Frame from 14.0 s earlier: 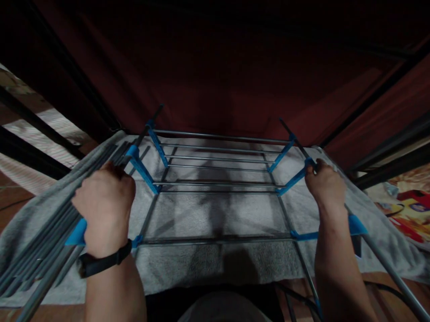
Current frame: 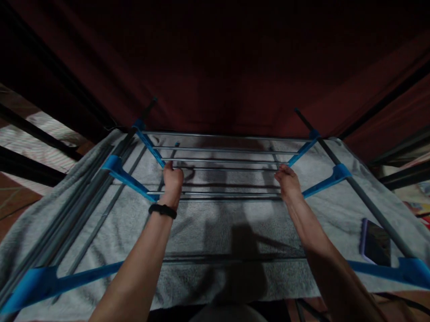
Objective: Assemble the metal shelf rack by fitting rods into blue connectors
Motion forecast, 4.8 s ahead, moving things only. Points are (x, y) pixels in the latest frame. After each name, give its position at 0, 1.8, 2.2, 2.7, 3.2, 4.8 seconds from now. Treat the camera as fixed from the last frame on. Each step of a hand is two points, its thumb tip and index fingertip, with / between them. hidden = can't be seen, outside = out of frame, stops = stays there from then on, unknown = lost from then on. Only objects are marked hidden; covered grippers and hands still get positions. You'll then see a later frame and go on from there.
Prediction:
right hand: (276, 173)/(279, 169) (227, 204)/(221, 201) stops

